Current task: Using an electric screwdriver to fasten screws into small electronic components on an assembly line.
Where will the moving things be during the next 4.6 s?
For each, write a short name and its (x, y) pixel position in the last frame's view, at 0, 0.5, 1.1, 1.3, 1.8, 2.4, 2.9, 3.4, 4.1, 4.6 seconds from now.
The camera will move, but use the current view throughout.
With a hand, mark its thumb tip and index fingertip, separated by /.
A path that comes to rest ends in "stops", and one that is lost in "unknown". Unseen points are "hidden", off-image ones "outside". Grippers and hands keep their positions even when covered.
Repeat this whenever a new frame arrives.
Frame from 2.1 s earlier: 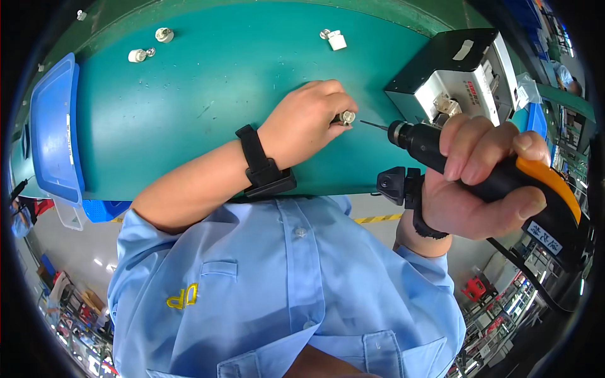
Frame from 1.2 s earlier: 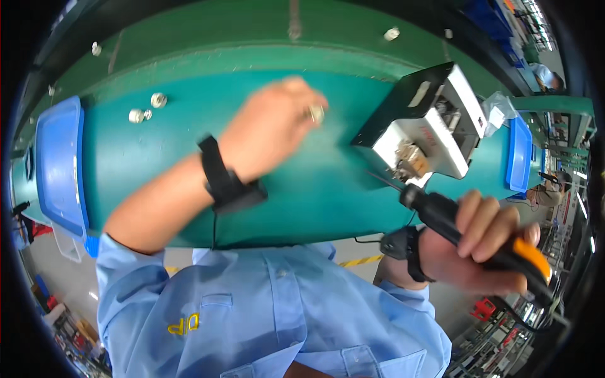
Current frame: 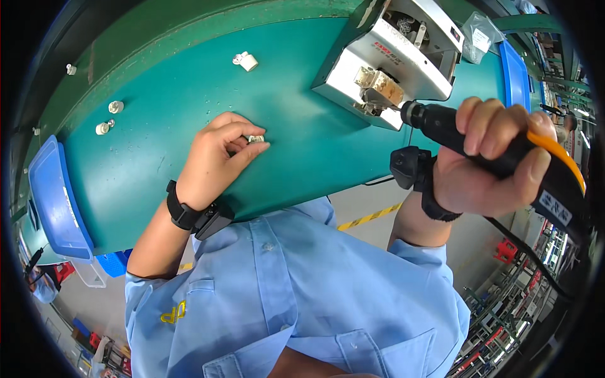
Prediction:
black and orange electric screwdriver: (496, 151) (478, 60) (346, 134) (330, 129) (309, 140) (417, 166) (493, 137) (446, 83) (310, 133) (484, 172)
small white and metal component: (255, 140) (257, 142) (269, 131) (271, 132) (274, 133) (270, 133) (265, 135) (272, 131) (272, 128) hidden
left hand: (260, 145)/(262, 135) (258, 139)/(264, 130) (279, 138)/(282, 123) (280, 138)/(283, 123) (284, 140)/(286, 126) (281, 140)/(280, 129) (273, 143)/(274, 127) (278, 136)/(277, 123) (285, 137)/(282, 123) outside
right hand: (540, 176)/(539, 113) (532, 45)/(495, 16) (445, 145)/(345, 48) (408, 108)/(317, 38) (376, 145)/(295, 71) (521, 218)/(472, 83) (547, 155)/(520, 94) (500, 43)/(450, 15) (285, 114)/(286, 65) (551, 243)/(556, 158)

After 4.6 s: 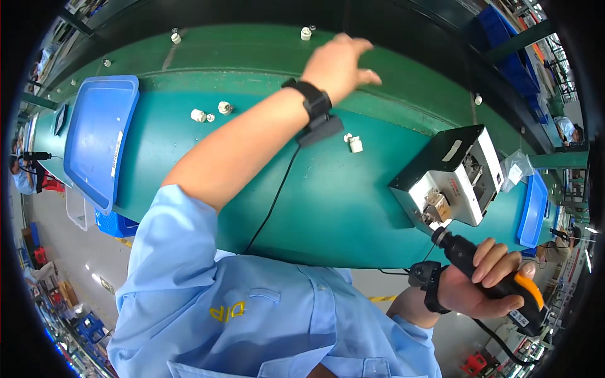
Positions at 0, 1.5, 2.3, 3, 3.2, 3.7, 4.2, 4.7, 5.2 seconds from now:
black and orange electric screwdriver: (487, 271) (462, 242) (434, 252) (440, 263) (436, 268) (427, 243) (416, 247) (500, 262) (498, 248)
small white and metal component: (306, 33) (361, 213) (353, 211) (353, 210) (352, 210) (352, 210) (354, 210) (366, 212) (376, 214)
left hand: (366, 71)/(358, 49) (354, 213)/(357, 201) (359, 214)/(361, 205) (357, 226)/(363, 214) (357, 227)/(360, 216) (357, 217)/(359, 202) (358, 216)/(359, 205) (348, 212)/(355, 210) (344, 210)/(349, 210)
right hand: (518, 313)/(529, 267) (515, 248)/(496, 213) (475, 278)/(458, 225) (491, 313)/(480, 251) (482, 322)/(475, 257) (463, 262)/(444, 212) (419, 259)/(418, 213) (530, 289)/(534, 249) (523, 275)/(522, 234)

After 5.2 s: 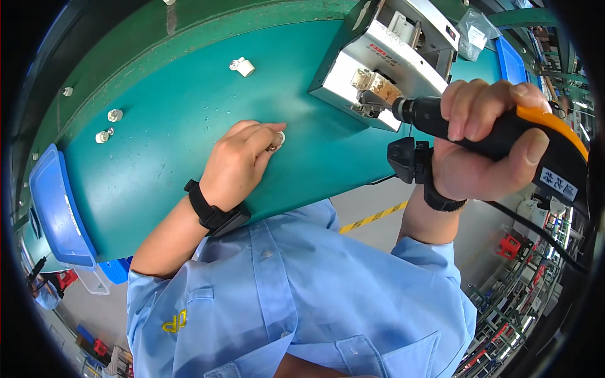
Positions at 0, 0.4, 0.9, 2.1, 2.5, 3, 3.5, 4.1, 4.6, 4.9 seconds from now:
black and orange electric screwdriver: (492, 128) (459, 49) (364, 140) (513, 182) (509, 151) (487, 73) (362, 149) (313, 161) (499, 151) (487, 135)
small white and metal component: (170, 2) hidden hidden outside (275, 120) (270, 152) (257, 148) (251, 148) (267, 146) (271, 144)
left hand: (272, 146)/(274, 144) (271, 145)/(273, 142) (278, 143)/(280, 137) outside (274, 131)/(275, 112) (277, 154)/(280, 136) (284, 147)/(283, 131) (287, 145)/(286, 130) (280, 147)/(282, 134) (279, 148)/(280, 135)
right hand: (547, 168)/(525, 97) (505, 33)/(462, 9) (409, 131)/(346, 63) (555, 231)/(556, 158) (561, 195)/(552, 118) (532, 49)/(486, 13) (452, 154)/(354, 68) (272, 155)/(284, 80) (565, 191)/(548, 112) (548, 153)/(508, 94)

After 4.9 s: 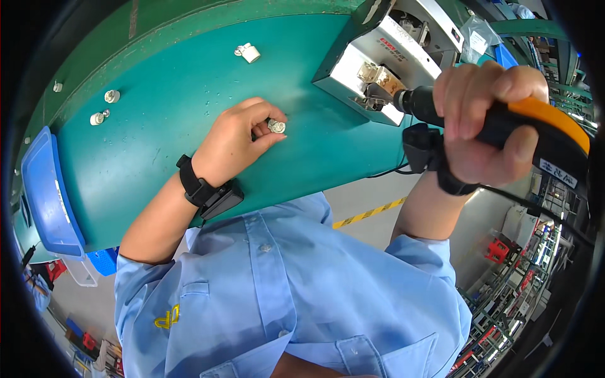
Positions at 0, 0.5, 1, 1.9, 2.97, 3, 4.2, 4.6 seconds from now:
black and orange electric screwdriver: (492, 121) (434, 114) (346, 112) (504, 176) (503, 87) (493, 75) (358, 124) (515, 151)
small white and metal component: (277, 126) (283, 124) (285, 122) outside hidden hidden hidden hidden
small white and metal component: (80, 51) (80, 51) (80, 51) (80, 51) (275, 123) (275, 125) (278, 127) (281, 127)
left hand: (278, 136)/(281, 122) (287, 135)/(286, 121) (289, 134)/(289, 119) outside (283, 144)/(282, 119) (282, 144)/(282, 118) (293, 137)/(294, 121) (286, 139)/(290, 123)
right hand: (547, 139)/(511, 84) (510, 101)/(451, 46) (330, 93)/(311, 46) (545, 238)/(547, 147) (538, 127)/(494, 106) (535, 85)/(493, 62) (361, 111)/(344, 67) (571, 182)/(562, 118)

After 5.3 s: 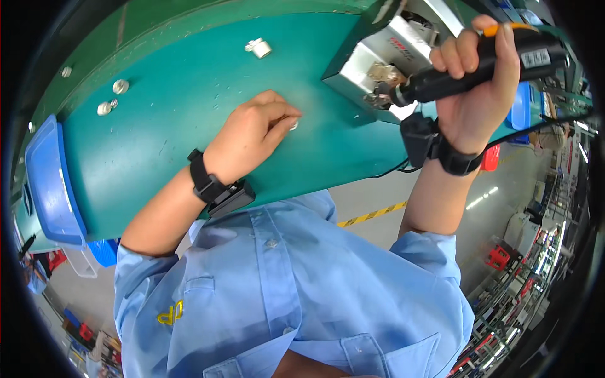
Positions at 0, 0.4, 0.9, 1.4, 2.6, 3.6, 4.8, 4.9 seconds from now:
black and orange electric screwdriver: (477, 68) (387, 122) (355, 114) (505, 168) (482, 69) (367, 118) (504, 105) (487, 56)
small white and metal component: (293, 125) (293, 125) (292, 122) outside hidden hidden hidden hidden
small white and metal component: (101, 38) (101, 38) (101, 38) (101, 38) (295, 126) (307, 125) (301, 127) (300, 125)
left hand: (289, 121)/(294, 116) (288, 121)/(305, 116) (297, 129)/(307, 117) outside (295, 135)/(298, 119) (301, 134)/(304, 118) (298, 134)/(300, 121) (298, 134)/(300, 121)
right hand: (525, 55)/(483, 20) (468, 108)/(390, 46) (344, 92)/(329, 57) (554, 230)/(558, 155) (534, 62)/(487, 26) (398, 103)/(355, 54) (553, 118)/(509, 68) (537, 59)/(494, 24)

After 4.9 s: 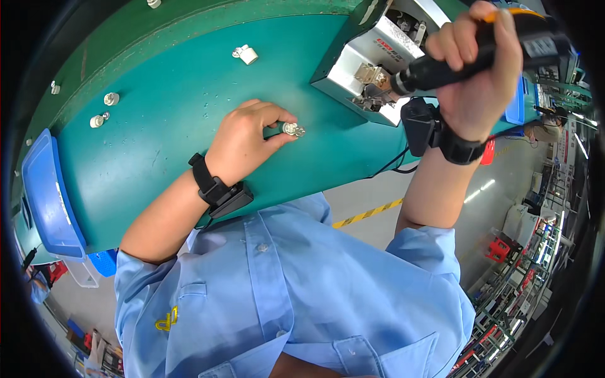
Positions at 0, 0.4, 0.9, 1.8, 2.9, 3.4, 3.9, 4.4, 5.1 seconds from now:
black and orange electric screwdriver: (477, 55) (495, 129) (488, 134) (377, 108) (514, 178) (500, 180) (482, 183) (506, 165) (465, 58)
small white and metal component: (154, 3) hidden hidden hidden outside (236, 102) (206, 131) (263, 139) (264, 139)
left hand: (291, 137)/(292, 124) (294, 137)/(295, 121) (291, 138)/(294, 120) (295, 137)/(297, 120) outside (285, 94)/(285, 78) (282, 115)/(277, 94) (270, 137)/(274, 121) (276, 136)/(278, 129)
right hand: (529, 57)/(485, 23) (563, 150)/(538, 95) (538, 154)/(501, 117) (404, 86)/(359, 47) (555, 234)/(563, 166) unknown

